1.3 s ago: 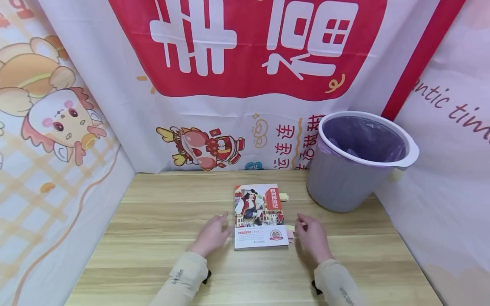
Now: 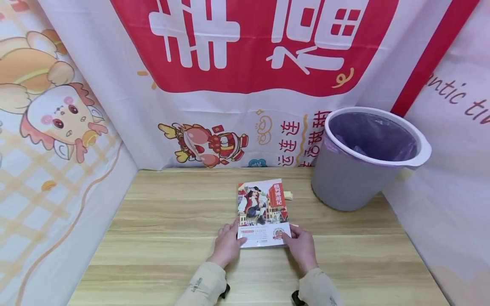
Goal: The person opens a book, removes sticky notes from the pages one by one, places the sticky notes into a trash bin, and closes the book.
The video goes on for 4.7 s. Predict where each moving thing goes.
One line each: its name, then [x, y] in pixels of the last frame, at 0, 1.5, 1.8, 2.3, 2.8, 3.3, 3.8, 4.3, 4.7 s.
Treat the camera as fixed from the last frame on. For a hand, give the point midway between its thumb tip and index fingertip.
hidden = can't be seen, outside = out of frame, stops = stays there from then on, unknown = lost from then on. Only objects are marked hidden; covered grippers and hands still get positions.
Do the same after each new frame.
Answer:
illustrated paperback book: [263, 213] [263, 214] [260, 215] [244, 213] stops
left hand: [239, 226] [226, 221] [195, 211] [182, 201] [208, 205] [221, 219] [226, 217] [230, 217] [237, 215]
right hand: [281, 229] [270, 216] [247, 220] [225, 238] [226, 242] [228, 243] [241, 231] [258, 211] [257, 212]

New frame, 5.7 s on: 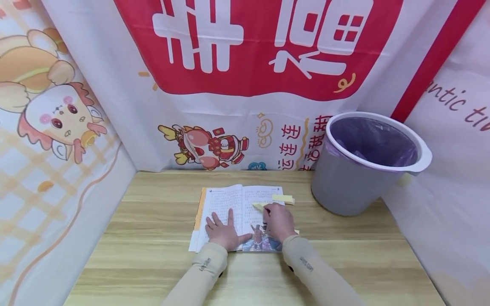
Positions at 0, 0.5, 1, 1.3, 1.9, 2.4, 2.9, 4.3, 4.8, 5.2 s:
square yellow sticky note: [260, 207] [263, 204] [268, 195] [275, 191] [303, 168] [350, 132] [368, 126] hidden hidden hidden
right hand: [259, 209] [264, 203] [271, 194] [278, 189] [309, 166] [357, 132] [375, 128] [374, 142] [372, 136] [354, 145]

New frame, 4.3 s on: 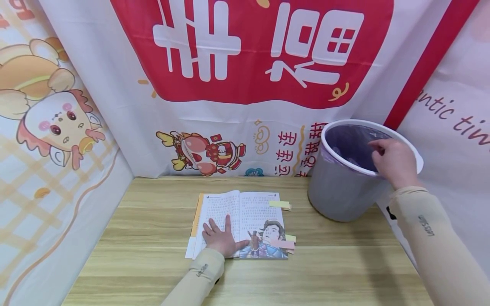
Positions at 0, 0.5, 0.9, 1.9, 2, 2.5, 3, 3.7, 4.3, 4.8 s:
right hand: [367, 148] [365, 143] [347, 151] [299, 212] [296, 217] [282, 237] [281, 245] [281, 245] [281, 245] [283, 240]

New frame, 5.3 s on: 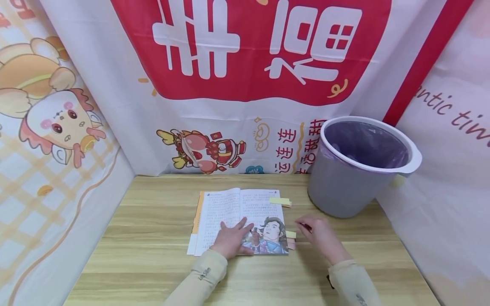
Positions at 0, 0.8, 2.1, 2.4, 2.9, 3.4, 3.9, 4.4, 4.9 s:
pink sticky note strip: [301, 223] [355, 151] hidden hidden hidden hidden hidden hidden hidden
right hand: [293, 223] [365, 156] [349, 152] [323, 169] [298, 195] [286, 200] [278, 202] stops

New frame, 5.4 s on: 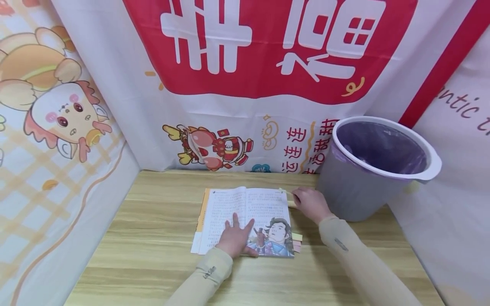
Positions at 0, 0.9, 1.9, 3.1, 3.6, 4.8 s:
yellow sticky note strip: [288, 192] [366, 147] hidden hidden hidden hidden
left hand: [252, 237] [252, 237] [252, 237] [248, 227] [247, 228] [243, 236]
right hand: [291, 196] [369, 155] [380, 156] [290, 242] [285, 242] [281, 237]

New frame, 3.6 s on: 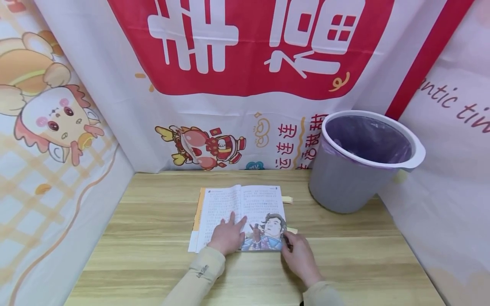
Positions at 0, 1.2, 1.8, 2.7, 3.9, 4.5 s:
illustrated paperback book: [240, 218] [247, 224] stops
left hand: [242, 224] [239, 232] [215, 234] [216, 210] [241, 222] [250, 234]
right hand: [279, 236] [275, 231] [247, 236] [235, 249] [258, 228] [260, 228]

